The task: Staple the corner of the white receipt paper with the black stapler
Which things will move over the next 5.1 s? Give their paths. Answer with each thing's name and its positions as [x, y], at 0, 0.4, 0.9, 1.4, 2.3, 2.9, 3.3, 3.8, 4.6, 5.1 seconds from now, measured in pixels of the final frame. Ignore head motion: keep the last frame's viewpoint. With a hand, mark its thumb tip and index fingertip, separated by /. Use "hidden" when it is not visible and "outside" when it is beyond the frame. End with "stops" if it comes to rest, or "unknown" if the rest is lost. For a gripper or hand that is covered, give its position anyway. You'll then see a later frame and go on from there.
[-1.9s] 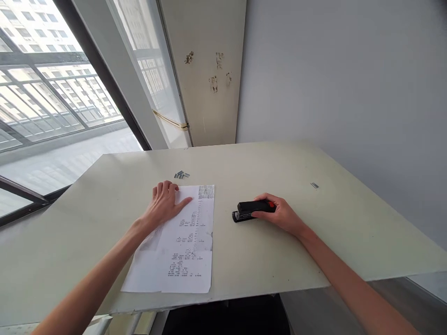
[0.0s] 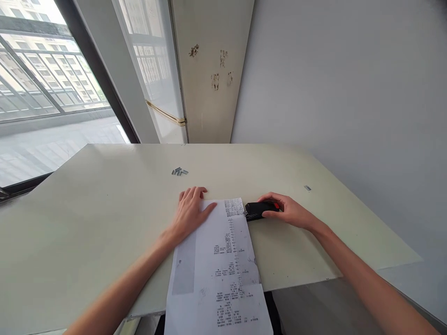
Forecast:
white printed receipt paper: [213, 265] [213, 266] [216, 264] [220, 270] [221, 273] [222, 275] [222, 275] [220, 274] [210, 265] [197, 263]
black stapler: [261, 210] [259, 210] [255, 213] [252, 214] [251, 215] [251, 216] [251, 217] [247, 216] [258, 211] [247, 190]
left hand: [215, 202]/[208, 194] [243, 256]/[250, 229] [243, 251]/[251, 227] [245, 252]/[251, 228] [245, 251]/[249, 230] [245, 250]/[250, 229] [245, 249]/[249, 229] [244, 249]/[250, 228] [201, 215]/[200, 198] [179, 200]/[172, 203]
right hand: [262, 213]/[259, 205] [256, 187]/[251, 193] [248, 191]/[244, 199] [248, 196]/[241, 201] [247, 198]/[242, 202] [247, 199]/[242, 202] [247, 200]/[242, 201] [243, 201]/[237, 196] [268, 214]/[262, 205] [252, 194]/[251, 188]

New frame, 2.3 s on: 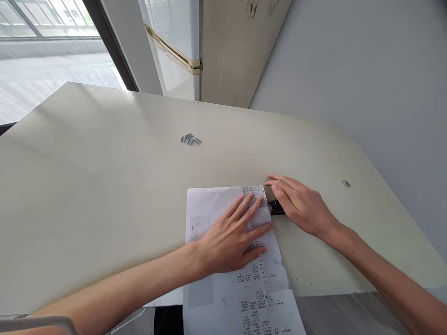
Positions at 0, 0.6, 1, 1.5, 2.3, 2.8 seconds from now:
white printed receipt paper: [235, 270] [235, 273] [236, 273] [234, 272] [220, 257] [205, 252]
black stapler: [277, 207] [276, 208] [275, 209] [271, 207] [286, 204] [274, 174]
left hand: [267, 250]/[273, 225] [267, 249]/[274, 225] [267, 249]/[273, 224] [265, 247]/[274, 223] [214, 199]/[213, 176] [186, 175]/[176, 178]
right hand: [277, 187]/[265, 188] [277, 188]/[265, 188] [276, 189]/[264, 187] [270, 188]/[258, 179] [301, 210]/[292, 197] [283, 181]/[279, 172]

